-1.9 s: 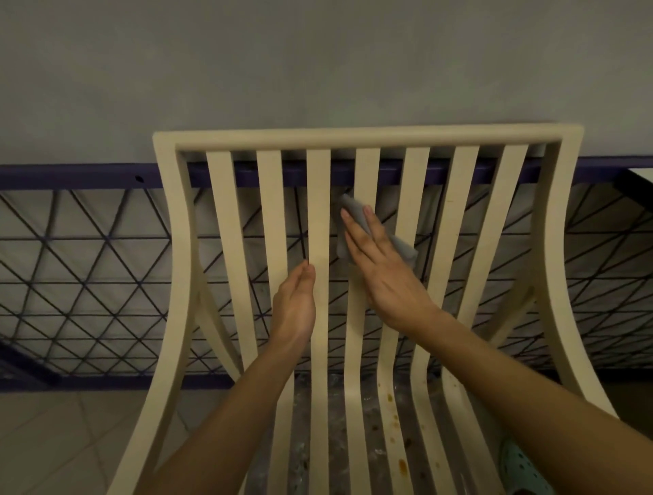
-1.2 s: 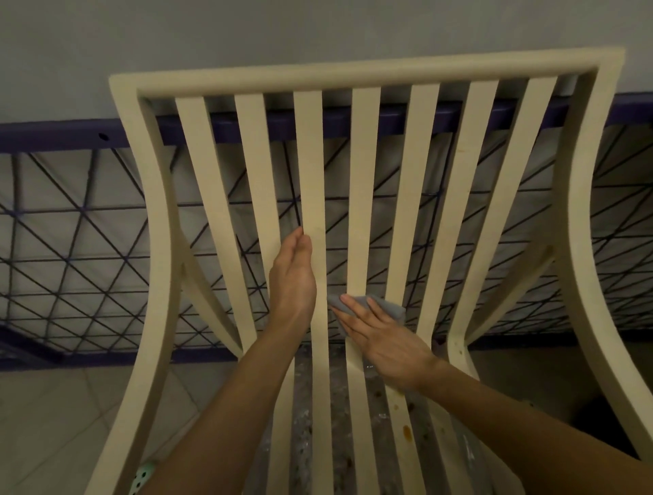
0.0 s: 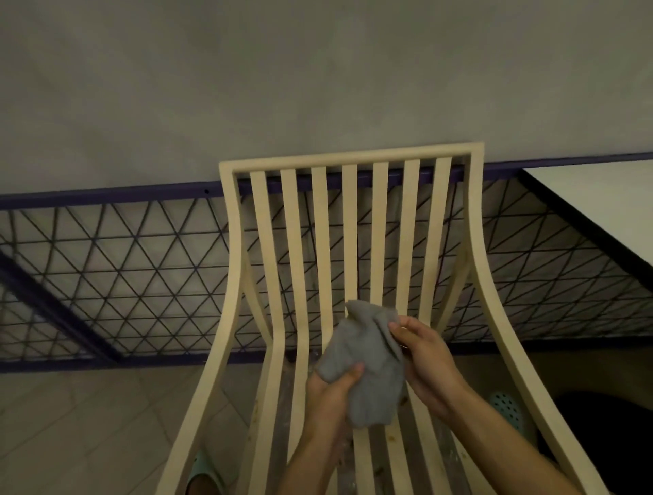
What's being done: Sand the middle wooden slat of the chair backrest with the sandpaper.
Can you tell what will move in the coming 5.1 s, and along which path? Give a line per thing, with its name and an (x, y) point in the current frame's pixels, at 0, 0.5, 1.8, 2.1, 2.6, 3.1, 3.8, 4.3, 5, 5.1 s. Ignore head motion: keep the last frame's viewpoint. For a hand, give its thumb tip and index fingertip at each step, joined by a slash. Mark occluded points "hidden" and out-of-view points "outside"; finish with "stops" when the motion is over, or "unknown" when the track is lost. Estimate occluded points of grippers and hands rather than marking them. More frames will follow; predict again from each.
grey cloth-like sanding sheet: (367, 361) (377, 404) (371, 460) (388, 456) (370, 318) (346, 192) (351, 290) (353, 199) (377, 178) (377, 202)
left hand: (360, 363)/(353, 356) (350, 381)/(353, 378) (364, 446)/(354, 415) (362, 446)/(357, 428) (340, 294)/(334, 282) (299, 239)/(309, 234) (304, 253)/(319, 260) (302, 247)/(313, 252) (339, 249)/(341, 237) (347, 243)/(345, 230)
right hand: (390, 323)/(379, 328) (403, 363)/(394, 339) (399, 477)/(385, 427) (403, 439)/(402, 427) (381, 291)/(368, 283) (339, 224)/(318, 192) (356, 311)/(336, 300) (363, 213)/(337, 211) (398, 203)/(366, 182) (397, 227)/(369, 206)

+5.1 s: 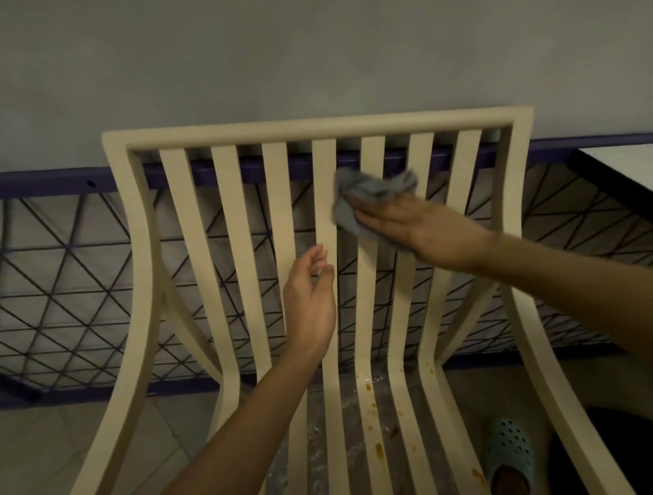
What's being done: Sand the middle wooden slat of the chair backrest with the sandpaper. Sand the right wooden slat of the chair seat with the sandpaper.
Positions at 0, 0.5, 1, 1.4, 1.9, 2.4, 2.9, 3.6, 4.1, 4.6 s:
grey cloth-like sanding sheet: (369, 199) (382, 170) (380, 161) (379, 230) (370, 289) (378, 305) (360, 336) (354, 375) (353, 401) (363, 427)
left hand: (327, 260)/(325, 240) (320, 251)/(317, 225) (319, 252)/(327, 238) (342, 245)/(352, 246) (350, 298)/(362, 288) (362, 312)/(358, 310) (355, 340)/(353, 340) (350, 423)/(350, 396) outside/(348, 451) outside/(355, 466)
right hand: (398, 235)/(359, 206) (410, 205)/(371, 169) (403, 199)/(368, 158) (387, 275)/(364, 225) (376, 313)/(361, 287) (383, 313)/(376, 297) (378, 354)/(362, 341) (373, 378)/(354, 363) (373, 418)/(357, 402) (385, 439)/(371, 430)

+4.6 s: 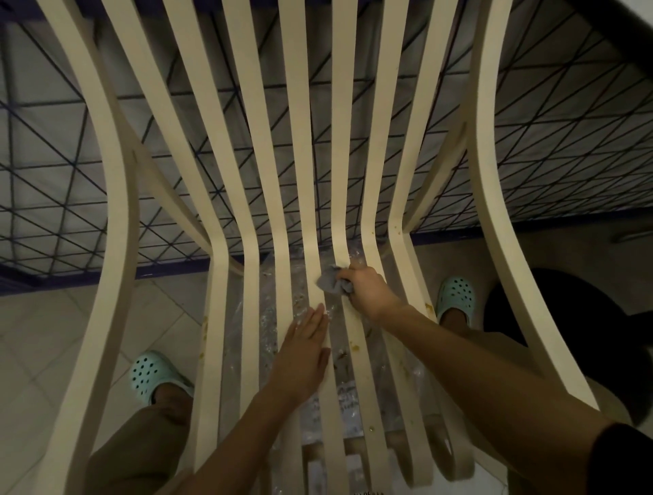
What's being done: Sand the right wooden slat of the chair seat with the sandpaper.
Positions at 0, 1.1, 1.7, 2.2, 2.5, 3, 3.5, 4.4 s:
grey cloth-like sanding sheet: (334, 281) (346, 359) (353, 410) (354, 436) (345, 372) (327, 258) (343, 322) (391, 473)
left hand: (328, 339)/(326, 305) (333, 401)/(331, 361) (332, 423)/(330, 378) (333, 408)/(331, 367) (327, 366)/(323, 333) (329, 339)/(320, 306) (329, 363)/(318, 327) (382, 453)/(386, 450)
right hand: (352, 287)/(341, 283) (365, 373)/(350, 370) (373, 424)/(356, 411) (378, 449)/(361, 437) (369, 382)/(355, 378) (347, 261)/(336, 259) (364, 332)/(352, 317) (399, 441)/(388, 436)

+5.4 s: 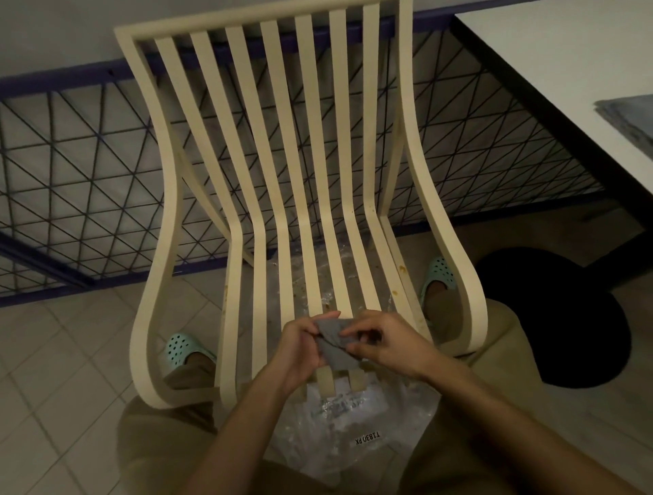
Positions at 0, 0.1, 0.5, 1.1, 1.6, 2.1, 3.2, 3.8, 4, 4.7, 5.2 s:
grey cloth-like sanding sheet: (338, 343) (343, 339) (366, 322) (366, 316) (361, 329) (357, 301) (341, 223) (349, 233) (348, 257) (371, 319) (382, 350)
left hand: (322, 330)/(342, 317) (328, 320)/(344, 318) (338, 319)/(345, 319) (337, 330)/(346, 329) (331, 316)/(342, 314) (334, 294)/(337, 276) (333, 252)/(325, 235) (339, 245)/(332, 229) (333, 242)/(328, 228) (351, 293)/(346, 272) (354, 310)/(354, 289)
right hand: (347, 347)/(338, 329) (347, 362)/(338, 324) (387, 316)/(364, 301) (375, 324)/(372, 307) (368, 340)/(360, 321) (365, 306)/(358, 290) (346, 225)/(343, 215) (354, 231)/(352, 221) (348, 250)/(345, 233) (374, 320)/(370, 303) (382, 334)/(380, 320)

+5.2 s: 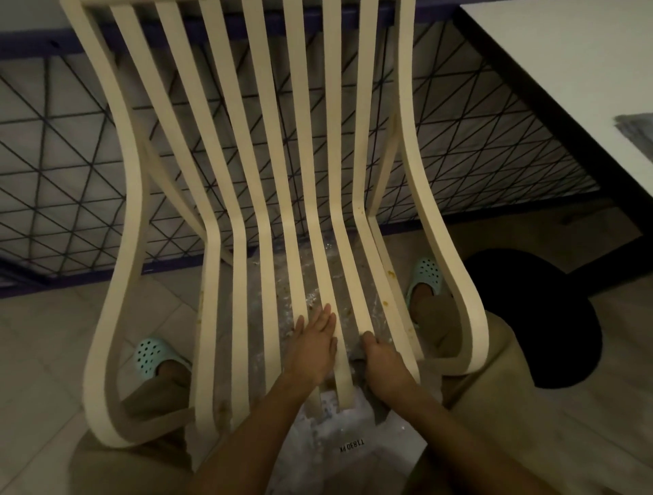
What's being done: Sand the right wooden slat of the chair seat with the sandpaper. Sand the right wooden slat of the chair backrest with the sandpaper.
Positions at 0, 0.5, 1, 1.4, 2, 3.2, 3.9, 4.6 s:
grey cloth-like sanding sheet: (362, 376) (344, 332) (328, 280) (327, 248) (319, 187) (316, 128) (318, 81) (323, 205)
left hand: (333, 332)/(333, 308) (323, 318)/(331, 298) (298, 262)/(307, 255) (297, 188)/(303, 169) (300, 123)/(297, 96) (286, 116)/(288, 108) (293, 104)/(292, 99) (289, 97)/(287, 88)
right hand: (362, 358)/(360, 342) (347, 315)/(346, 303) (330, 265)/(329, 252) (336, 243)/(332, 234) (325, 179)/(319, 172) (323, 117)/(316, 108) (324, 68)/(319, 54) (327, 207)/(323, 205)

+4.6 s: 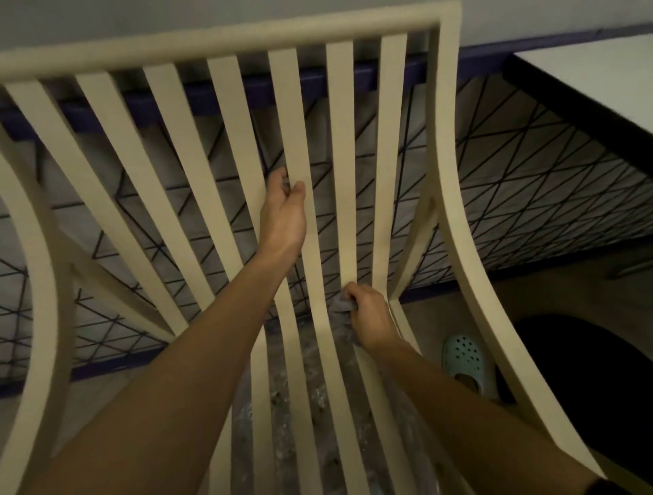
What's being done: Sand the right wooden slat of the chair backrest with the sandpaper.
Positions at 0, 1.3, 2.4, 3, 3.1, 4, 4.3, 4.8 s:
grey cloth-like sanding sheet: (343, 304) outside outside (422, 454) (414, 430) outside outside (409, 458)
left hand: (296, 180)/(294, 166) outside/(353, 491) outside outside/(379, 451) outside/(381, 446) outside outside outside/(384, 478)
right hand: (349, 307)/(343, 305) outside outside outside/(416, 446) (423, 479)/(409, 419) outside/(437, 486) outside outside/(400, 454)

